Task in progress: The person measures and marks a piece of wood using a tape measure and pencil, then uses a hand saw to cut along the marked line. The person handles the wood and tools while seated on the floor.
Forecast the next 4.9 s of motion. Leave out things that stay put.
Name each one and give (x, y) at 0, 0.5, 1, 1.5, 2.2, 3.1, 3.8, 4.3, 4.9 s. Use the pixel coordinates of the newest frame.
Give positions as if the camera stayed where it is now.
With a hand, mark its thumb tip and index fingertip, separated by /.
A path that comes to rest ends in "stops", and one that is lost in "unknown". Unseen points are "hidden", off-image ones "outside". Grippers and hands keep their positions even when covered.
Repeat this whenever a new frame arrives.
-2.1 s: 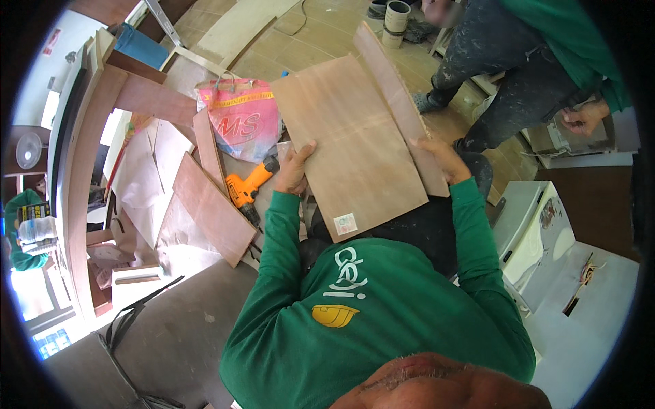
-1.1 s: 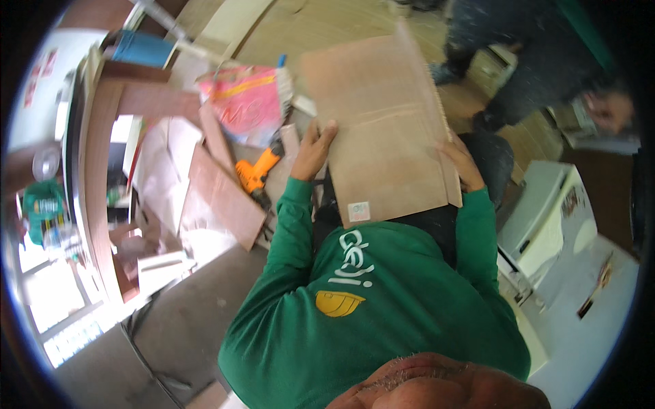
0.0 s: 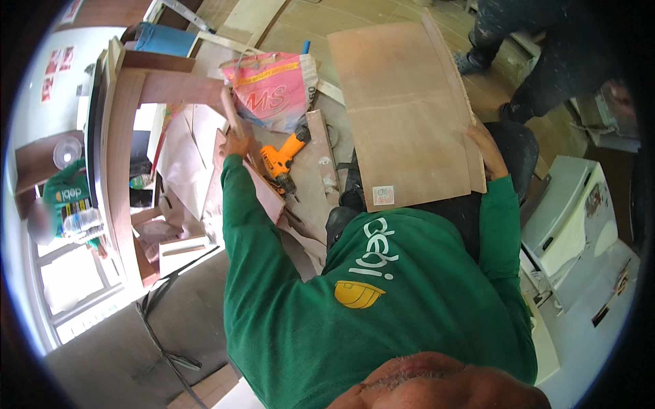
large plywood panel with sticker: (401, 115) (400, 112) (405, 114) (394, 119) (394, 113) (399, 122) (409, 114) (396, 112) (346, 113)
narrow wooden strip: (458, 100) (456, 98) (451, 99) (448, 103) (451, 98) (463, 113) (463, 99) (459, 96) (408, 83)
narrow wooden strip: (233, 118) (267, 132) (344, 112) (341, 132) (345, 119) (346, 133) (351, 117) (336, 123) (290, 132)
left hand: (249, 136)/(227, 129) (224, 117)/(266, 101) (317, 92)/(326, 88) (322, 101)/(324, 101) (328, 77)/(341, 76) (332, 78)/(343, 78) (351, 71)/(348, 70) (337, 80)/(335, 74) (288, 101)/(296, 92)
right hand: (464, 124)/(457, 108) (461, 122)/(452, 107) (458, 121)/(449, 107) (455, 121)/(448, 106) (454, 122)/(446, 108) (460, 121)/(449, 108) (467, 122)/(457, 113) (461, 125)/(454, 114) (405, 120)/(412, 94)

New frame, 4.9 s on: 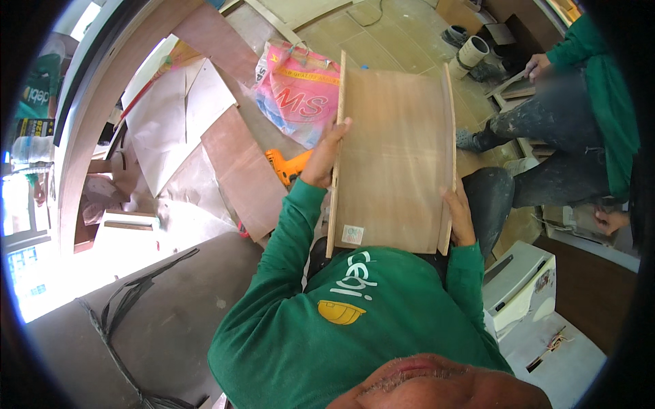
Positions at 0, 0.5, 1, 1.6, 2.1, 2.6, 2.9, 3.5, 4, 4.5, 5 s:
large plywood panel with sticker: (392, 158) (292, 143) (319, 146) (316, 132) stops
narrow wooden strip: (449, 155) (338, 133) (350, 134) (344, 126) stops
narrow wooden strip: (337, 153) (247, 143) (277, 134) (288, 142) stops
medium plywood board: (244, 172) (244, 172) (244, 172) (240, 167) (189, 168) (433, 174) (438, 187) (437, 187) (445, 188) stops
black pencil with yellow end: hidden hidden hidden hidden (276, 227) (276, 227) (276, 227) (268, 223) (381, 222) (485, 218) (463, 252)
red tape measure: (243, 229) (243, 229) (243, 229) (243, 229) (243, 229) (243, 229) (243, 229) (243, 229) (243, 229) (242, 220) (213, 197)
left hand: (348, 122)/(344, 112) (253, 117)/(250, 107) (297, 132)/(264, 116) (236, 168)/(212, 178) (163, 184)/(168, 183) (405, 169)/(404, 164) (423, 193)/(413, 184) (274, 227)/(262, 231) (373, 229)/(369, 223) (254, 229)/(236, 211) (219, 195)/(211, 199)
right hand: (443, 188)/(446, 165) (323, 160)/(345, 132) (333, 171)/(359, 141) (344, 160)/(365, 133) (471, 189)/(470, 177) (499, 216)/(489, 205) (478, 217)/(472, 208) (470, 204)/(470, 191) (380, 242)/(380, 228) (475, 228)/(471, 229) (450, 259)/(452, 253)

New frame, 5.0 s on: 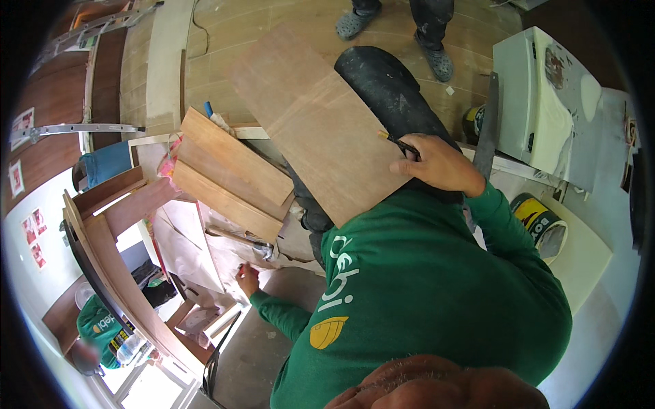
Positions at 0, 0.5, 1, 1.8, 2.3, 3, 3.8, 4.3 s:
black pencil with yellow end: (401, 145) (422, 125) (399, 142) (426, 150) (478, 126) (454, 146) (398, 162) (396, 163)
red tape measure: (244, 269) (309, 205) (369, 164) (328, 216) (331, 217) (332, 216) (336, 211) (335, 211)
left hand: (246, 264)/(246, 270) (281, 193)/(313, 178) (404, 182)/(370, 140) (338, 207)/(330, 213) (341, 208)/(337, 210) (342, 207)/(339, 207) stops
right hand: (397, 165)/(404, 149) (412, 137)/(421, 129) (384, 163)/(384, 146) (419, 159)/(429, 156) (457, 118)/(442, 136) (419, 158)/(417, 147) (383, 176)/(390, 170) (382, 175)/(390, 171)

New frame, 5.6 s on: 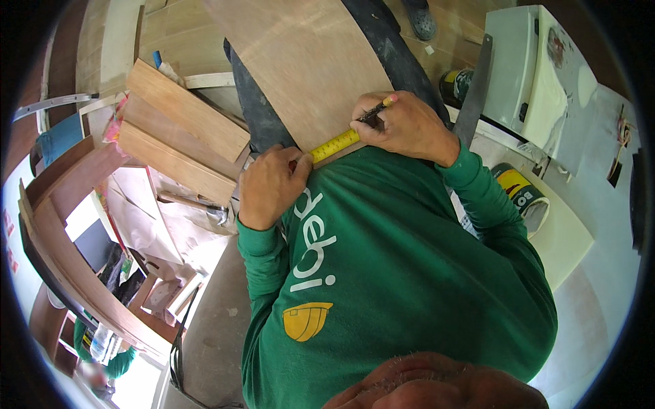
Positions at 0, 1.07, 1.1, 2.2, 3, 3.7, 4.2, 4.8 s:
medium plywood board: (302, 59) (348, 40) (350, 45) (346, 79) (337, 85) stops
black pencil with yellow end: (374, 111) (414, 6) (425, 14) (435, 36) (337, 28) (236, 25) (234, 31) (235, 32)
red tape measure: (293, 166) (274, 119) (236, 116) (230, 140) (245, 121) (246, 125) stops
left hand: (305, 158)/(300, 164) (285, 115)/(291, 114) (237, 115)/(244, 108) (233, 125)/(238, 135) (248, 103)/(249, 119) (249, 108)/(255, 122) (248, 110)/(252, 127) (247, 107)/(249, 134)
right hand: (356, 124)/(360, 117) (391, 2)/outside (400, 9)/(401, 7) (401, 19)/(397, 2) (304, 37)/(298, 29) (236, 53)/(247, 47) stops

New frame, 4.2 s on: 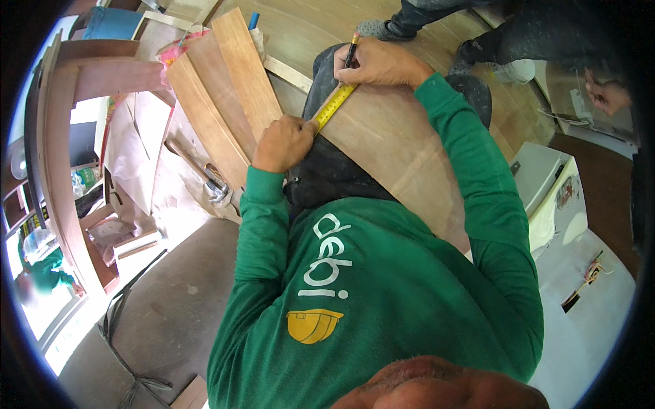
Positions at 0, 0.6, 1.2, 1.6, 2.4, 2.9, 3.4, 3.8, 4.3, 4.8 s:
medium plywood board: (399, 151) (399, 151) (399, 151) (399, 151) (399, 151) (399, 151) (410, 151) (396, 100) (386, 101) (390, 105)
black pencil with yellow end: (350, 54) (349, 55) (348, 54) (347, 52) (347, 53) (355, 44) (496, 189) (490, 142) (463, 153) (476, 155)
red tape measure: (303, 135) (302, 135) (303, 136) (303, 136) (302, 136) (300, 136) (303, 133) (335, 85) (320, 96) (329, 99)
left hand: (314, 123)/(305, 138) (316, 120)/(300, 142) (312, 122)/(301, 145) (313, 122)/(300, 144) (316, 123)/(302, 141) (314, 119)/(299, 138) (316, 121)/(308, 138) (350, 81)/(339, 87) (336, 92)/(325, 98) (342, 96)/(332, 99)
right hand: (339, 77)/(346, 76) (339, 76)/(346, 75) (338, 76)/(344, 75) (337, 77)/(344, 75) (336, 76)/(345, 75) (339, 64)/(339, 66) (485, 174)/(487, 175) (470, 132)/(473, 140) (450, 145)/(451, 134) (467, 137)/(469, 123)

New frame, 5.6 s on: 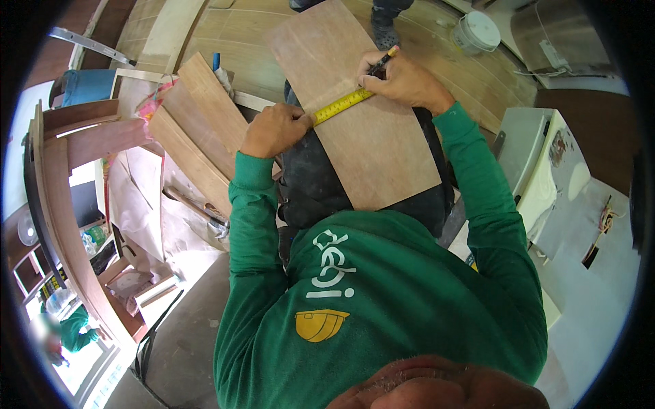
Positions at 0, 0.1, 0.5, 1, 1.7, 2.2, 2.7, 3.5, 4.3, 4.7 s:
black pencil with yellow end: (381, 62) (379, 64) (379, 65) (376, 69) (373, 67) (368, 66) (366, 66) (367, 65) (381, 57) (486, 104)
right hand: (362, 79)/(368, 80) (360, 80)/(366, 80) (360, 80)/(366, 80) (356, 83)/(363, 83) (354, 83)/(362, 80) (354, 82)/(362, 80) (352, 81)/(361, 79) (351, 82)/(360, 79) (364, 68)/(363, 66) (464, 86)/(458, 80)

